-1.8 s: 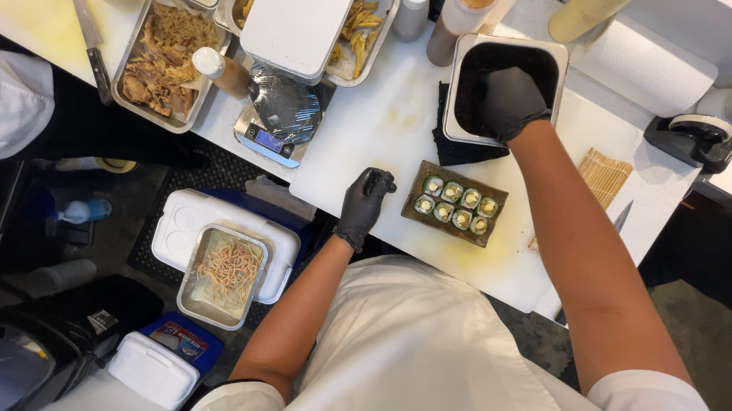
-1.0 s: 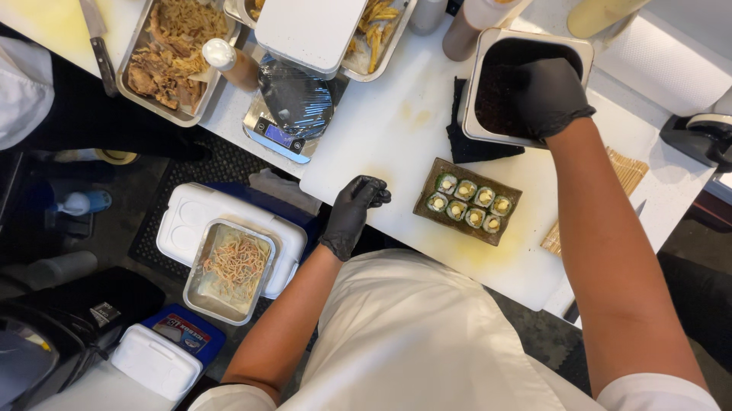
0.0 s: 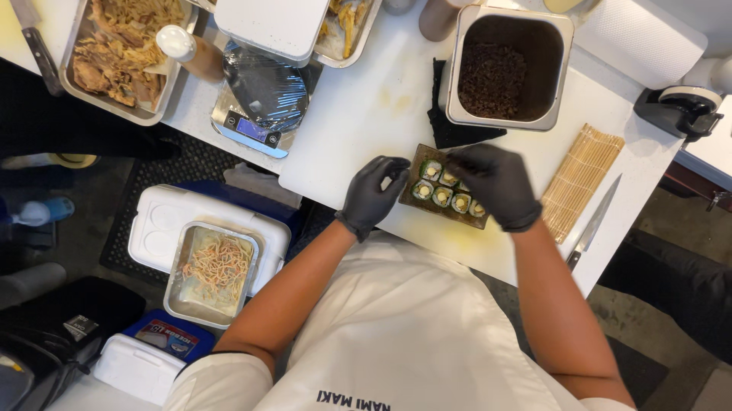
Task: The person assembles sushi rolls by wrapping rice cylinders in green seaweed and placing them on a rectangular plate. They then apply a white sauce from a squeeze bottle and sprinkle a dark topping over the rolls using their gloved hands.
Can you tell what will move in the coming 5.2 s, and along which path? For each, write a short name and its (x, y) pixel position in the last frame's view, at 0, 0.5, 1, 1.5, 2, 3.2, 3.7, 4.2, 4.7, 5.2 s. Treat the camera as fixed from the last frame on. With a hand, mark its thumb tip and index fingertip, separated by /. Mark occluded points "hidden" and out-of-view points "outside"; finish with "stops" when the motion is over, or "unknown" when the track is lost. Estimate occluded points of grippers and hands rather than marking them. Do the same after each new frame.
left hand: (405, 174)/(406, 163) (424, 177)/(426, 163) (427, 179)/(427, 167) (429, 177)/(431, 165) (430, 176)/(433, 166) (402, 193)/(401, 177) (392, 191)/(392, 175) (382, 185)/(382, 170) (382, 186)/(382, 171) (387, 189)/(386, 174)
right hand: (450, 166)/(451, 153) (441, 180)/(442, 155) (445, 182)/(443, 162) (446, 180)/(444, 162) (448, 180)/(447, 163) (484, 59)/(483, 58) (501, 79)/(493, 68) (512, 74)/(503, 73) (500, 77)/(498, 76) (504, 72)/(494, 66)

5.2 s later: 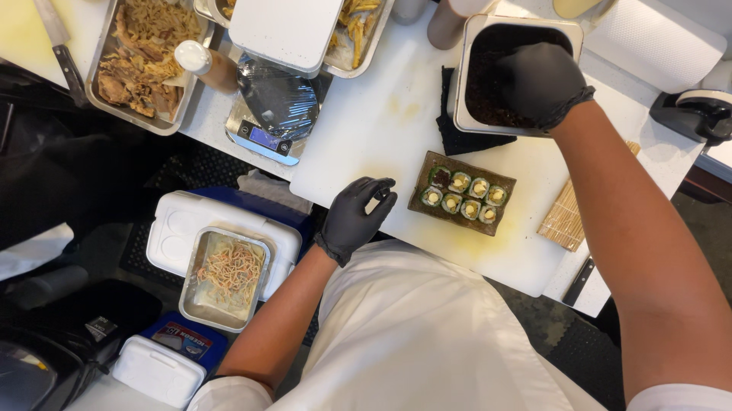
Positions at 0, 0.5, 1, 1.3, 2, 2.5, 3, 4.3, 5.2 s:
clump of dark topping: hidden hidden hidden hidden hidden (518, 91) (459, 178) stops
left hand: (393, 198)/(392, 183) (408, 200)/(407, 185) (405, 201)/(404, 186) (404, 201)/(404, 187) (405, 202)/(403, 189) (416, 192)/(415, 167) (451, 192)/(459, 165) (435, 180)/(441, 159) (406, 201)/(410, 186)
right hand: (508, 81)/(498, 75) (498, 85)/(499, 87) (507, 85)/(499, 77) (535, 86)/(505, 71) (518, 91)/(515, 93) (521, 97)/(523, 83) (465, 191)/(459, 179) (538, 124)/(543, 111) (493, 88)/(496, 87)

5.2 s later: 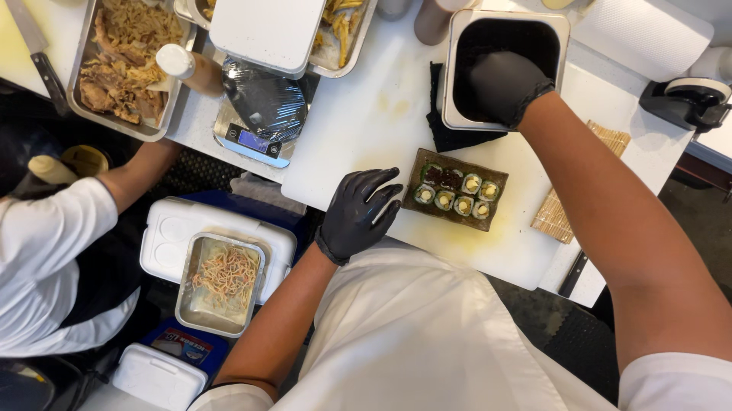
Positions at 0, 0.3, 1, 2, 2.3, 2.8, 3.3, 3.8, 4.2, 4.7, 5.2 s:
clump of dark topping: hidden hidden hidden (517, 101) (479, 185) stops
left hand: (395, 204)/(399, 189) (400, 211)/(401, 201) (397, 211)/(401, 198) (409, 203)/(410, 179) (451, 196)/(454, 170) (462, 188)/(467, 178) (463, 189)/(468, 178) (469, 196)/(473, 174) (467, 193)/(476, 178) (462, 190)/(470, 177) (415, 184)/(424, 162)
right hand: (480, 84)/(483, 83) (476, 67)/(471, 60) (469, 74)/(469, 76) (521, 112)/(522, 93) (483, 190)/(480, 179) (481, 192)/(479, 174) (487, 193)/(482, 174) (484, 201)/(482, 176) (482, 195)/(478, 178) (487, 195)/(483, 173) (537, 93)/(541, 67)

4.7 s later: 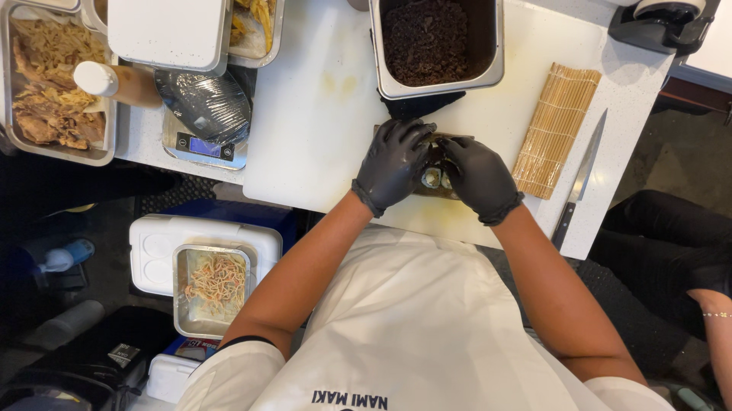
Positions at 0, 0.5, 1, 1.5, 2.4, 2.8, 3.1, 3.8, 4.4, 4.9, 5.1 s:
left hand: (422, 163)/(428, 148) (361, 165)/(365, 141) (332, 178)/(335, 156) (339, 181)/(341, 158) (346, 181)/(346, 159) (345, 180)/(346, 160) (345, 182)/(346, 162) (345, 183)/(347, 165) (352, 183)/(353, 163) stops
right hand: (448, 164)/(439, 142) (466, 47)/(464, 17) (469, 33)/(471, 35) (463, 37)/(446, 28) (446, 26)/(426, 20) (462, 44)/(428, 38) (461, 42)/(430, 34) (456, 30)/(436, 25) (449, 29)/(436, 22) (451, 24)/(453, 24) (451, 26)/(447, 19)

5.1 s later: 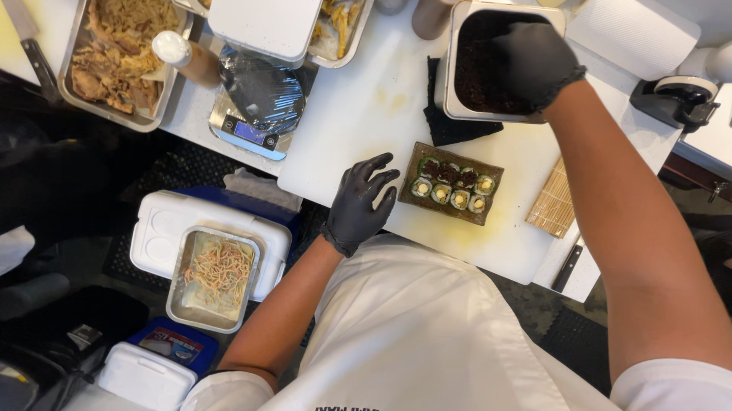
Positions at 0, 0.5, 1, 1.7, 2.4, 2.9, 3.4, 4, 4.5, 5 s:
clump of dark topping: hidden (507, 76) (481, 182) stops
left hand: (393, 193)/(397, 174) (426, 191)/(429, 170) (471, 189)/(476, 176) (473, 191)/(478, 181) (452, 181)/(455, 166) (389, 188)/(386, 173) (381, 188)/(377, 173) (386, 195)/(383, 178) stops
right hand: (499, 65)/(496, 59) (505, 85)/(505, 73) (484, 190)/(487, 178) (487, 195)/(492, 175) (534, 167)/(542, 149) (471, 76)/(467, 69) (476, 79)/(481, 79) (476, 65)/(466, 55) (470, 78)/(472, 74) (471, 78)/(474, 74)

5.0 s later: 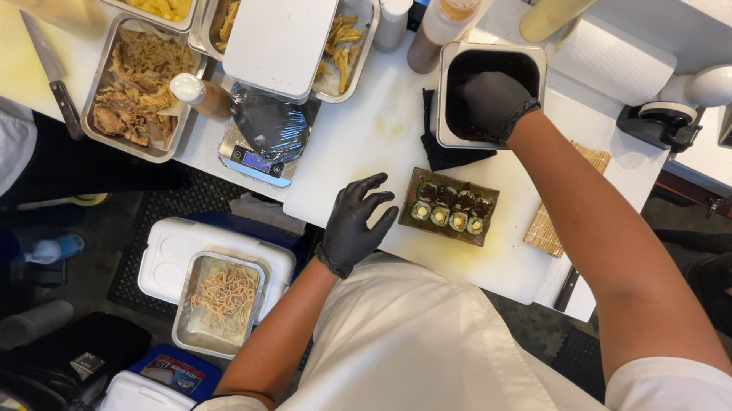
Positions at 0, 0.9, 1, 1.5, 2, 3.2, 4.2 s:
clump of dark topping: hidden hidden hidden (501, 107) (424, 209) stops
left hand: (394, 214)/(391, 198) (389, 204)/(389, 200) (391, 204)/(390, 200) (399, 210)/(395, 198) (418, 222)/(420, 201) (419, 219)/(420, 208) (419, 219)/(423, 207)
right hand: (469, 107)/(471, 103) (487, 104)/(476, 93) (491, 102)/(481, 92) (500, 117)/(499, 107) (429, 219)/(426, 205) (437, 224)/(432, 205) (438, 224)/(432, 207)

